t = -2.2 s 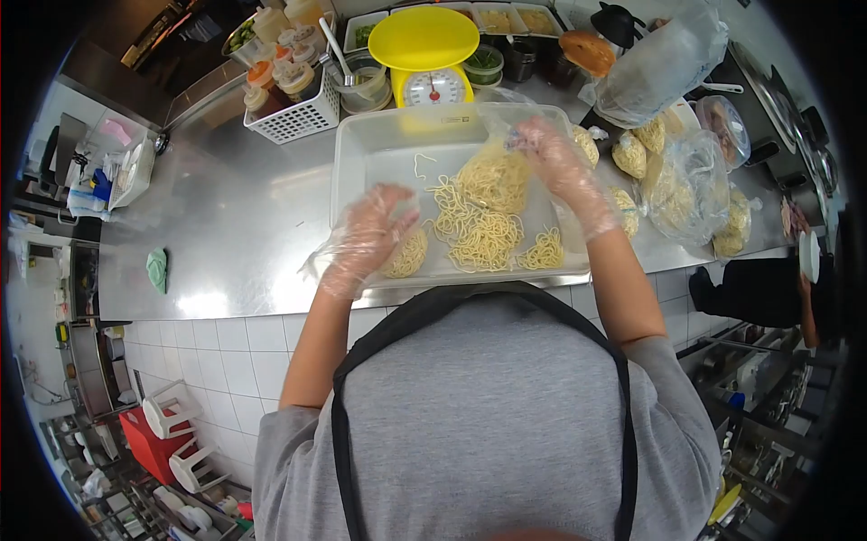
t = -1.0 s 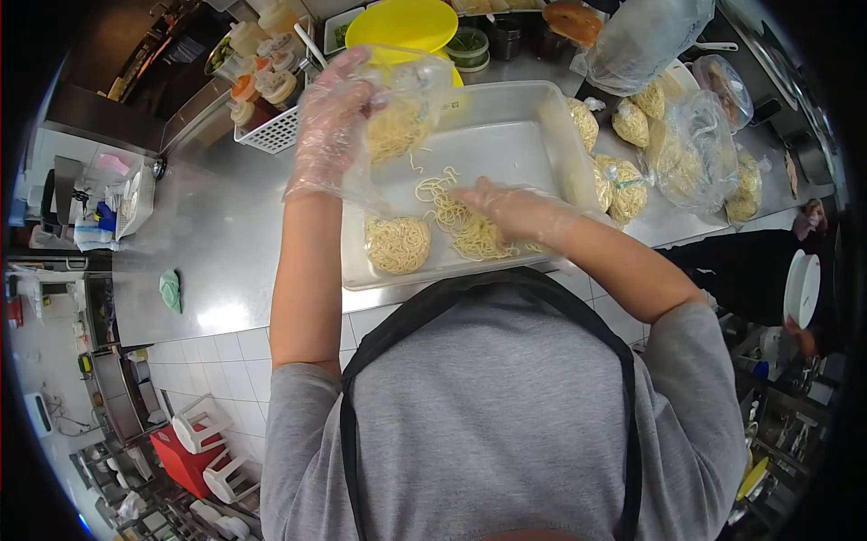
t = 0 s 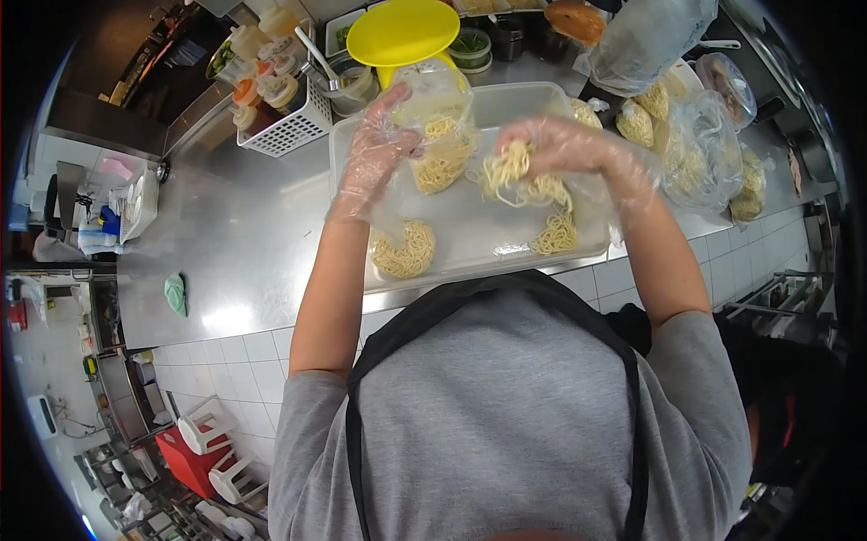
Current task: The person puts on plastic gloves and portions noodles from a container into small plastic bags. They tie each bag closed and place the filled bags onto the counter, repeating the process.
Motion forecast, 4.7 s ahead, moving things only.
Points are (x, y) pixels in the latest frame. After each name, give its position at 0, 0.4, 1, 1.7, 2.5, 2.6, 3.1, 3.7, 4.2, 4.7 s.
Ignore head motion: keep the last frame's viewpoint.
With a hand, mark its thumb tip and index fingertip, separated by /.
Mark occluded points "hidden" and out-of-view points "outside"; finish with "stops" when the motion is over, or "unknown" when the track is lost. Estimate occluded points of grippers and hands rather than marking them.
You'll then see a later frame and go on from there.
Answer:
small bag of noodles: (442, 146) (444, 165) (446, 141) (448, 137) (405, 21) (402, 19) (398, 27) (449, 144) (454, 185) (452, 231)
handful of loose noodles: (519, 173) (422, 93) hidden hidden hidden hidden hidden hidden hidden hidden
left hand: (416, 130)/(404, 84) (431, 140)/(421, 97) (413, 127)/(421, 81) (426, 155)/(347, 92) outside outside outside (422, 93)/(418, 85) (419, 167)/(416, 141) (457, 219)/(464, 160)
right hand: (520, 179)/(497, 159) (423, 84)/(412, 59) (479, 77)/(475, 53) (476, 63)/(436, 34) (500, 117)/(501, 110) (501, 117)/(501, 111) (498, 128)/(499, 125) (502, 106)/(521, 45) (485, 143)/(490, 125) (416, 183)/(400, 168)

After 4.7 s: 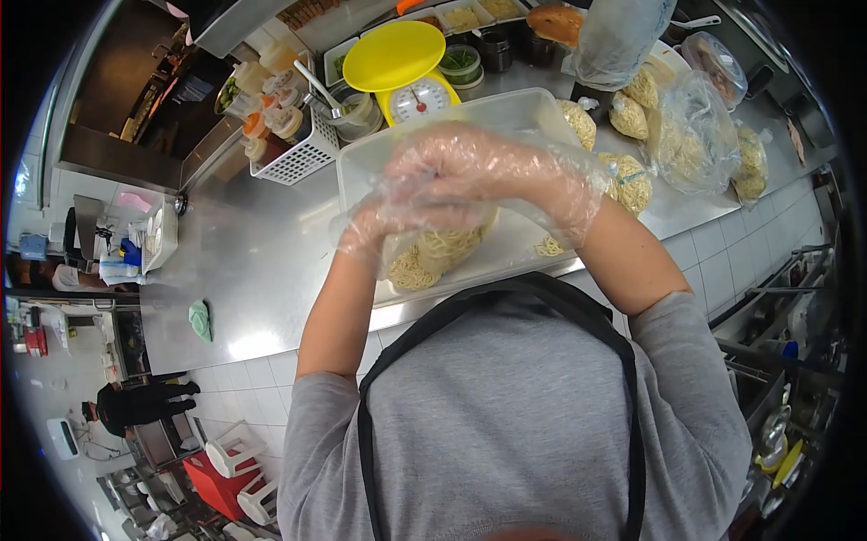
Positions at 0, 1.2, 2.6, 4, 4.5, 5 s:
small bag of noodles: (451, 238) (470, 206) (456, 186) (503, 169) (508, 236) (473, 129)
left hand: (455, 227)/(459, 172) (475, 161)/(468, 137) (430, 129)/(431, 126) (496, 168)/(495, 144) (505, 198)/(508, 171) (442, 140)/(443, 137)
right hand: (411, 196)/(396, 184) (449, 138)/(436, 115) (538, 87)/(515, 90) (570, 88)/(538, 103) (539, 174)/(527, 165) (466, 179)/(461, 171)

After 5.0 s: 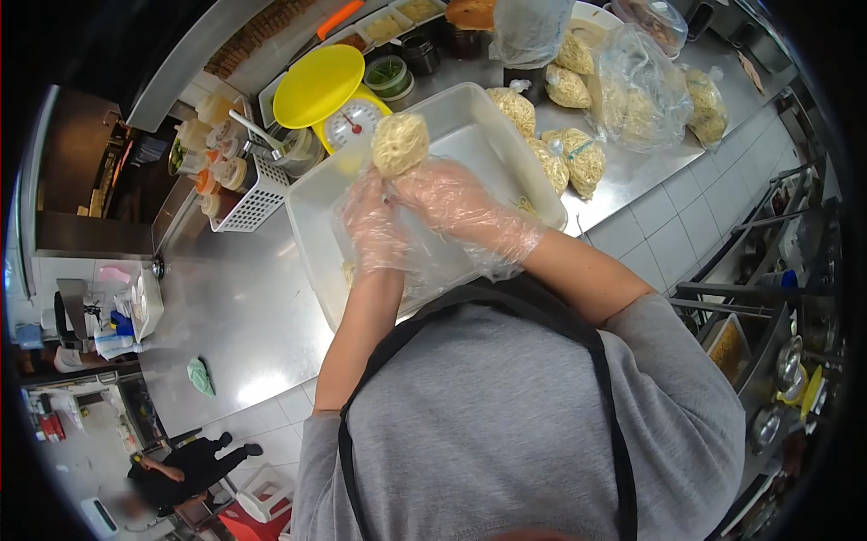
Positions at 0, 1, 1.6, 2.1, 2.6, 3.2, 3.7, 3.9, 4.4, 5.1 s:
small bag of noodles: (400, 143) (457, 196) (458, 196) (453, 196) (440, 200) (413, 215) (568, 86) (561, 111) (567, 117) (567, 117)
small bag of noodles: (383, 287) (383, 287) (383, 287) (383, 287) (383, 287) (383, 287) (383, 287) (383, 287) (386, 268) (371, 226)
left hand: (371, 162)/(375, 158) (439, 172)/(428, 167) (431, 170)/(425, 164) (434, 163)/(425, 160) (420, 164)/(409, 156) (350, 175)/(341, 163) (326, 229)/(319, 226) (322, 229)/(315, 227) (391, 287)/(384, 238) (354, 212)/(368, 197)
right hand: (401, 196)/(397, 189) (439, 162)/(433, 158) (432, 173)/(438, 168) (435, 162)/(436, 162) (429, 203)/(430, 165) (429, 227)/(416, 185) (577, 106)/(572, 73) (583, 123)/(572, 103) (445, 208)/(433, 190) (395, 215)/(387, 188)

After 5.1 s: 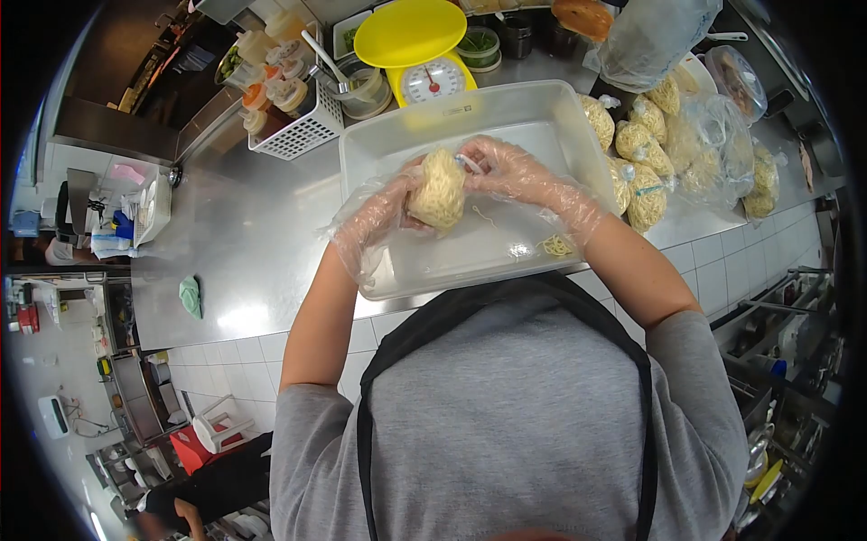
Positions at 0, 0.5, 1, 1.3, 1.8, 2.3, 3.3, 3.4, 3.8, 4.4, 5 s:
small bag of noodles: hidden hidden hidden hidden hidden (722, 187) (452, 147) stops
large clear plastic bag: (710, 150) (715, 150) (711, 147) (712, 148) (713, 147) (720, 175) (710, 169) (709, 165) (711, 163) (721, 167) (714, 177)
left hand: (423, 170)/(434, 159) (426, 179)/(403, 150) (429, 189)/(406, 152) stops
right hand: (462, 186)/(458, 156) (729, 118)/(725, 117) (683, 133)/(694, 123) (692, 144)/(700, 137) (681, 135)/(690, 127) (720, 168)/(722, 149) (716, 154)/(713, 149) (714, 152)/(713, 143) (695, 148)/(700, 134) (724, 146)/(727, 130) (724, 151)/(726, 130)

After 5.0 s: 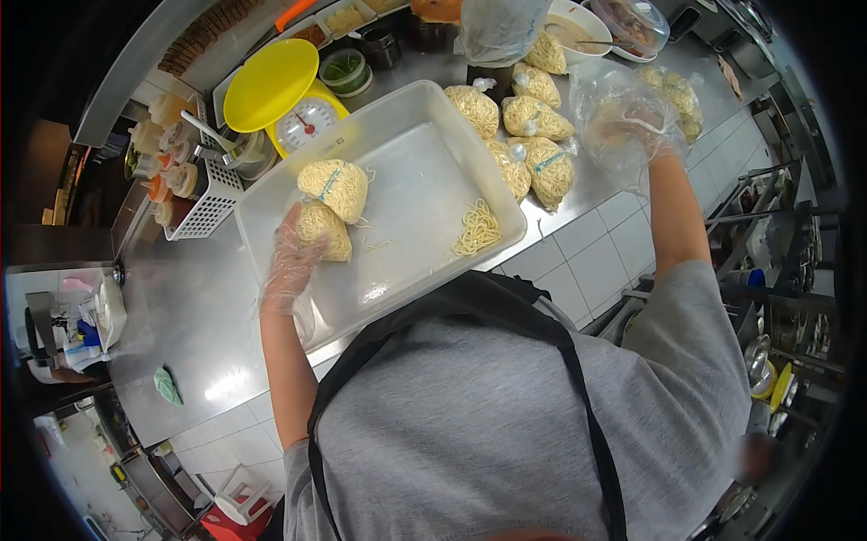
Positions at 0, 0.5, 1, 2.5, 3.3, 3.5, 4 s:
small bag of noodles: (335, 187) (335, 187) (335, 187) (335, 187) (347, 227) (361, 236) (342, 203)
small bag of noodles: (616, 128) (626, 124) (637, 118) (531, 154) (340, 180) stops
large clear plastic bag: (623, 122) (615, 106) (629, 99) (621, 95) stops
left hand: (325, 240)/(295, 204) (591, 207)/(622, 203) (589, 98)/(594, 94) (297, 255)/(286, 233) (326, 208)/(316, 184) (347, 256)/(332, 199) (349, 240)/(326, 192)
right hand: (627, 91)/(625, 69) (624, 91)/(612, 65) (621, 128)/(618, 97) (547, 152)/(532, 88) (357, 226)/(331, 194) (384, 243)/(346, 207) (364, 220)/(327, 175)

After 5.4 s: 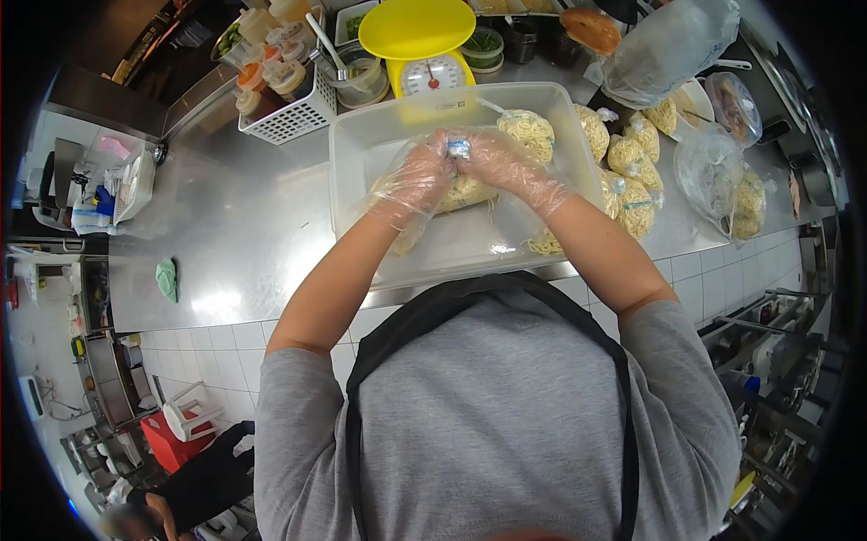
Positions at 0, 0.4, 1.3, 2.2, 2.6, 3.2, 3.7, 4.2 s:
small bag of noodles: (405, 235) (405, 235) (409, 227) (463, 219) (472, 229) (489, 241) (490, 230) (489, 231)
small bag of noodles: (465, 187) (464, 185) hidden (473, 149) stops
left hand: (452, 155)/(450, 140) (456, 146)/(452, 138) (427, 216)/(412, 180) (453, 182)/(450, 166) (457, 196)/(454, 177) (468, 199)/(467, 204) (476, 200)/(469, 184) (464, 193)/(464, 183)
right hand: (454, 158)/(446, 137) (459, 156)/(455, 141) (444, 180)/(438, 157) (463, 168)/(461, 157) (472, 195)/(470, 181) (478, 209)/(477, 193) (483, 194)/(490, 182) (474, 193)/(478, 183)

